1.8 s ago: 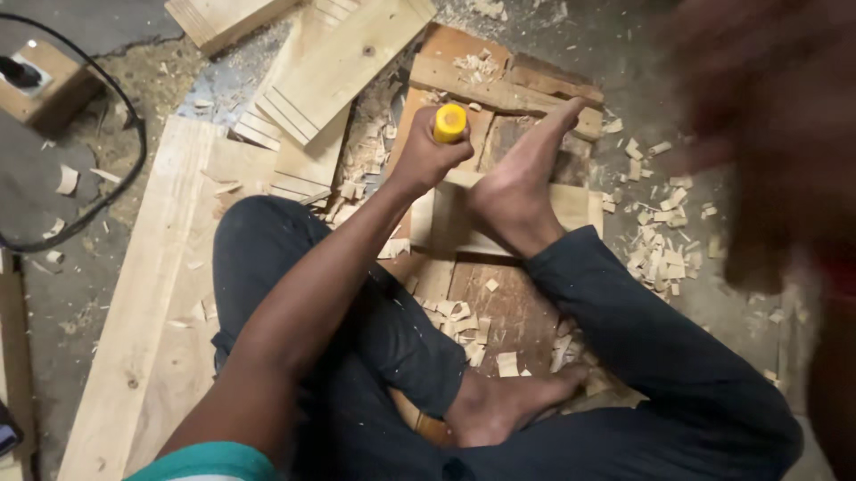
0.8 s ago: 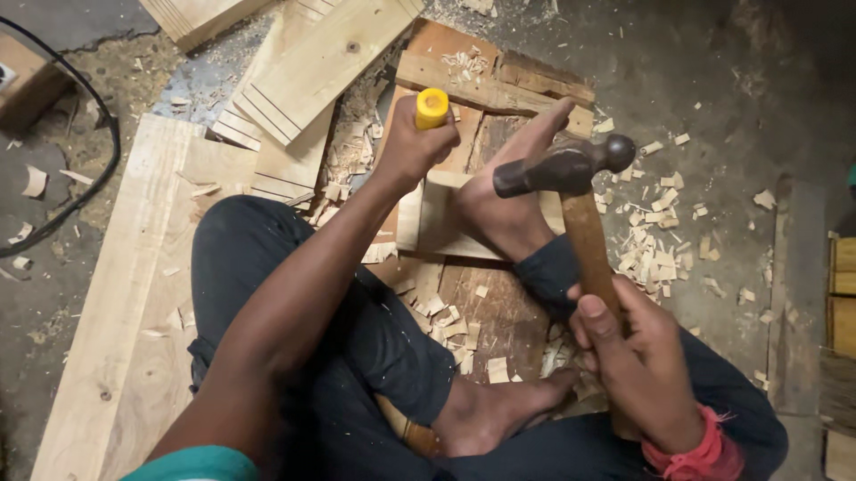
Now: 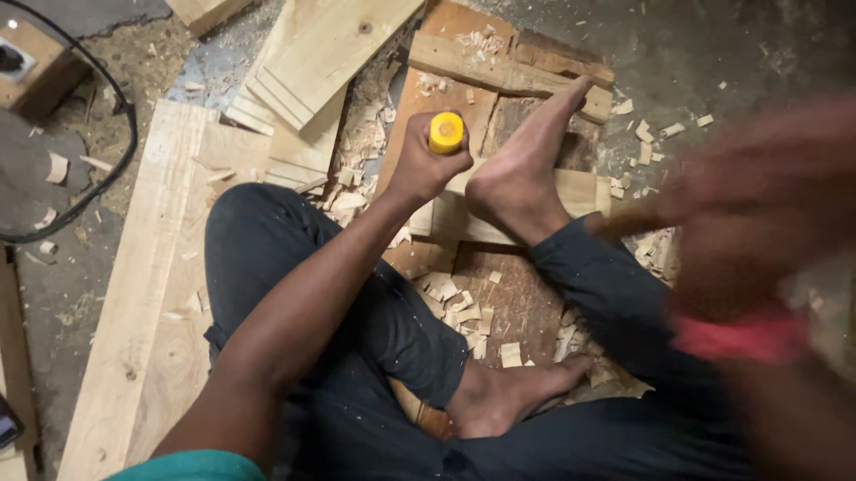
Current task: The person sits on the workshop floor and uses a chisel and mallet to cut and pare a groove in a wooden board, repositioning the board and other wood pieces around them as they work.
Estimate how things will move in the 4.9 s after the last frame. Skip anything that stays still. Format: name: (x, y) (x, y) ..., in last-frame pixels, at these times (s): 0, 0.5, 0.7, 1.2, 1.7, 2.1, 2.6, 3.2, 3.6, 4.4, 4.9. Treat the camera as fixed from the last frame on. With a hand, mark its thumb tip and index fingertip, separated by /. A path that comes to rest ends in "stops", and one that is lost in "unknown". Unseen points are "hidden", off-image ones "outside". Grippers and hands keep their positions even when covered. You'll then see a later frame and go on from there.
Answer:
yellow-handled chisel: (445, 138) (448, 137) (438, 139) (451, 134) (434, 116) (441, 145) (442, 160) (443, 159) (443, 159) (431, 142) (437, 158)
ball-peen hammer with wooden handle: (655, 214) (824, 97) (519, 160) (564, 223) (612, 288) (648, 233) (515, 178) (512, 192) (794, 115) (627, 258) (745, 265)
left hand: (469, 156)/(459, 152) (470, 157)/(460, 152) (470, 153)/(462, 151) (470, 157)/(464, 151) (461, 124)/(455, 127) (467, 165)/(460, 161) (468, 178)/(459, 174) (464, 168)/(458, 163) (466, 179)/(458, 173) (458, 158)/(452, 157) (462, 180)/(453, 175)
right hand: (543, 191)/(599, 132) (493, 156)/(576, 83) (535, 201)/(556, 166) (535, 191)/(566, 160) (591, 333)/(589, 342) (630, 309)/(628, 318) (550, 237)/(563, 226) (554, 257)/(565, 238) (486, 183)/(604, 109) (577, 318)/(599, 322) (729, 222)/(714, 223)

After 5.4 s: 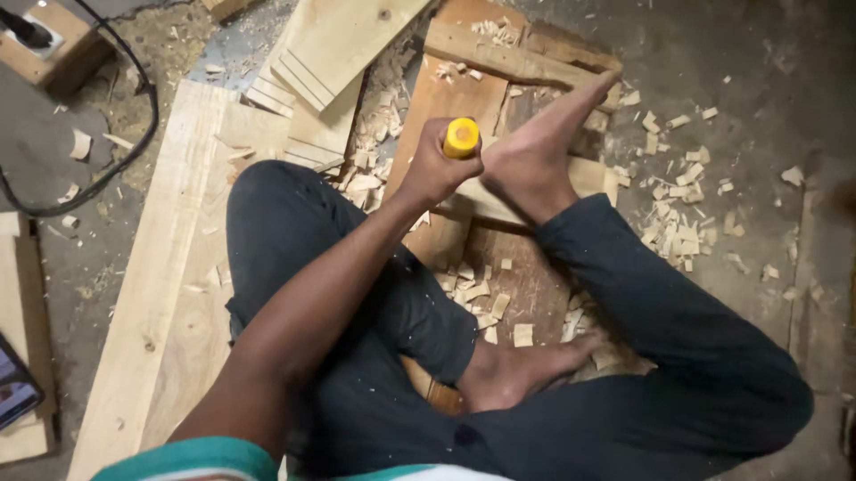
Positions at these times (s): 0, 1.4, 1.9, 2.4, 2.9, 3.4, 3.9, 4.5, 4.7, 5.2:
yellow-handled chisel: (460, 143) (458, 160) (459, 159) (394, 160) (391, 115) (389, 118) (396, 113) (403, 111) (409, 110) (396, 126)
ball-peen hammer with wooden handle: hidden (534, 183) (737, 187) (612, 328) (616, 212) (502, 20) (428, 27) outside (420, 1) (360, 1)
left hand: (480, 161)/(472, 157) (479, 171)/(469, 158) (481, 178)/(469, 173) (413, 147)/(402, 137) (373, 85)/(377, 91) (378, 87)/(380, 92) (385, 83)/(387, 91) (399, 90)/(396, 88) (395, 81)/(399, 87) (383, 96)/(383, 104)
right hand: (534, 156)/(549, 132) (584, 236)/(598, 217) (564, 215)/(577, 199) (574, 355)/(588, 341) (581, 217)/(606, 193) (460, 37)/outside (377, 28)/(333, 7) outside (352, 16)/(324, 10) (338, 25)/outside

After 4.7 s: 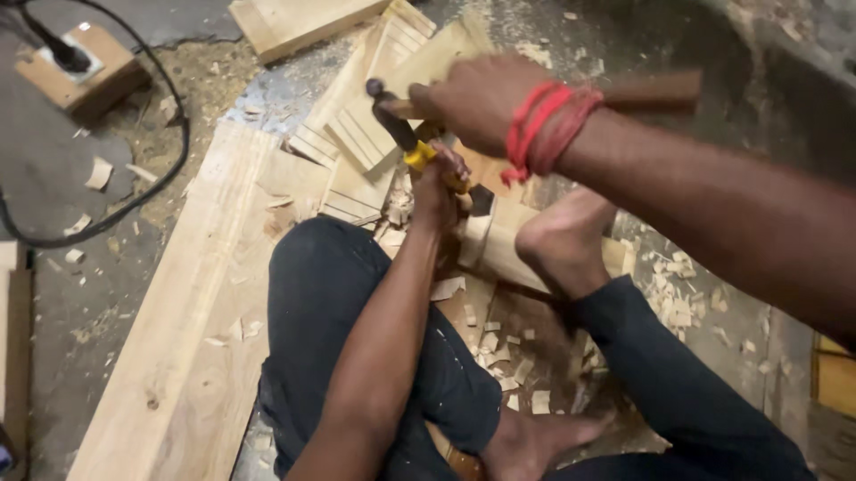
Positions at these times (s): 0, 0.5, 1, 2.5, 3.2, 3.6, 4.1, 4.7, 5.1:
yellow-handled chisel: (448, 176) (433, 188) (440, 190) (441, 192) (454, 196) (443, 192) (448, 200) (455, 204) (450, 199)
ball-peen hammer with wooden handle: (502, 102) (478, 115) (427, 88) (473, 75) (505, 137) (508, 135) (490, 121) (497, 130) (487, 145)
left hand: (438, 148)/(441, 154) (424, 160)/(423, 167) (437, 167)/(433, 164) (435, 167)/(433, 170) (449, 177)/(447, 175) (431, 167)/(430, 169) (444, 173)/(439, 175) (453, 183)/(449, 181) (431, 186)/(430, 186)
right hand: (435, 105)/(407, 95) (449, 130)/(416, 64) (412, 115)/(378, 47) (457, 106)/(441, 56) (446, 134)/(424, 123) (472, 148)/(446, 95) (462, 138)/(435, 87) (448, 143)/(438, 132) (461, 161)/(452, 133)

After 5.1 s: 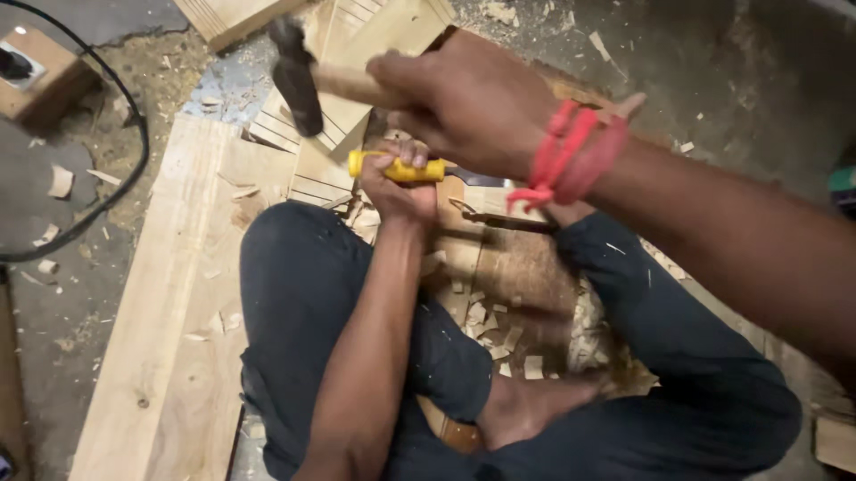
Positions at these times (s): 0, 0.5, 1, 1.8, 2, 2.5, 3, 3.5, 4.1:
yellow-handled chisel: (421, 170) (424, 188) (432, 192) (379, 126) (445, 135) (423, 183) (437, 157) (439, 190) (425, 216)
ball-peen hammer with wooden handle: (435, 102) (469, 116) (454, 123) (586, 236) (558, 361) (529, 386) (510, 391) (504, 384) (508, 378)
short wooden board with notched ends: (542, 194) (542, 194) (542, 194) (542, 194) (542, 194) (547, 201) (544, 189) (548, 201) (534, 224)
left hand: (401, 159)/(400, 159) (417, 167)/(413, 170) (427, 176)/(421, 172) (386, 108)/(380, 111) (461, 150)/(448, 121) (467, 219)/(471, 171) (481, 182)/(492, 137) (463, 219)/(492, 169) (453, 244)/(476, 195)
right hand: (410, 123)/(397, 93) (427, 132)/(402, 79) (408, 139)/(396, 117) (575, 268)/(565, 238) (549, 359)/(540, 346) (521, 313)/(542, 286) (593, 147)/(693, 62) (601, 139)/(660, 83) (501, 396)/(514, 356)

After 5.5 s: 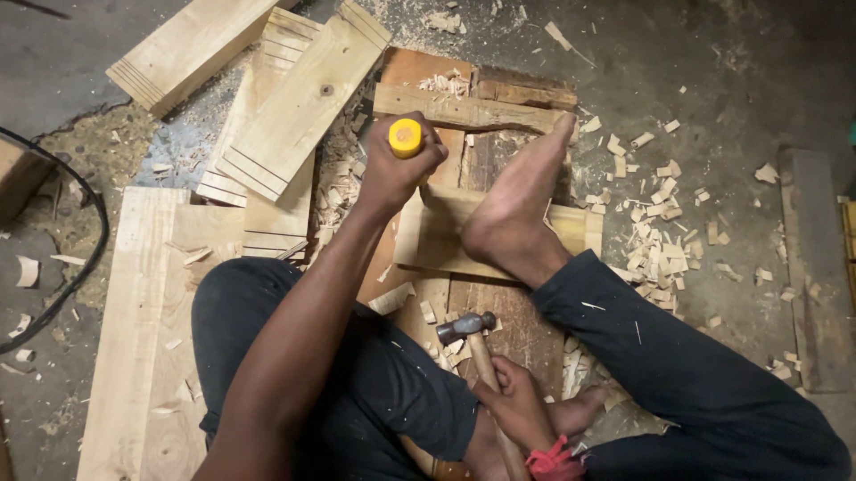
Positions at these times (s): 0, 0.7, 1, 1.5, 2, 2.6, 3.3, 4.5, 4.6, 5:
yellow-handled chisel: (408, 146) (409, 146) (393, 158) (381, 165) (393, 159) (414, 150) (433, 151) (422, 152) (428, 154) (422, 159)
ball-peen hammer with wooden handle: (490, 382) (490, 383) (489, 383) (488, 383) (489, 382) (504, 350) (703, 143) (559, 301) (575, 272) (762, 175)
left hand: (444, 149)/(428, 155) (443, 149)/(430, 154) (416, 153)/(409, 151) (390, 154)/(386, 152) (409, 155)/(405, 152) (448, 158)/(437, 158) (462, 164)/(448, 164) (455, 165)/(442, 167) stops
right hand: (473, 385)/(473, 369) (472, 384)/(472, 368) (470, 384)/(470, 374) (469, 385)/(471, 377) (470, 385)/(470, 371) (494, 357)/(493, 333) (511, 137)/(530, 100) (546, 323)/(541, 296) (562, 299)/(562, 265) (439, 170)/(577, 79)

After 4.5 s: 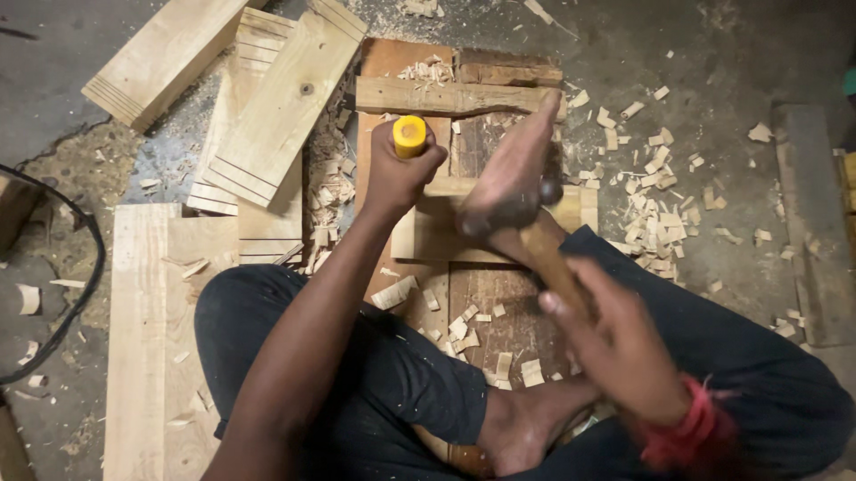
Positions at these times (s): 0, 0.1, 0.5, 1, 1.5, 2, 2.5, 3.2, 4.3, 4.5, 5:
yellow-handled chisel: (409, 140) (415, 142) (411, 148) (409, 137) (419, 161) (424, 171) (417, 177) (422, 179) (416, 188) (416, 203) (415, 208)
ball-peen hammer with wooden handle: (559, 278) (573, 247) (754, 132) (553, 210) (606, 194) (507, 180) (659, 189) (542, 197) (582, 227) (586, 236) (703, 240)
left hand: (444, 151)/(431, 154) (445, 151)/(433, 154) (442, 156)/(430, 157) (442, 152)/(434, 155) (448, 170)/(437, 174) (454, 179)/(441, 178) (446, 188)/(435, 189) (450, 191)/(437, 195) (446, 201)/(434, 205) (446, 211)/(433, 214) (444, 221)/(432, 225)
right hand: (548, 301)/(542, 275) (562, 276)/(560, 242) (427, 158)/(558, 50) (537, 229)/(547, 214) (587, 232)/(594, 219) (527, 215)/(531, 189) (596, 226)/(626, 222) (542, 243)/(554, 215) (569, 273)/(592, 253) (569, 283)/(591, 264) (471, 186)/(482, 156)

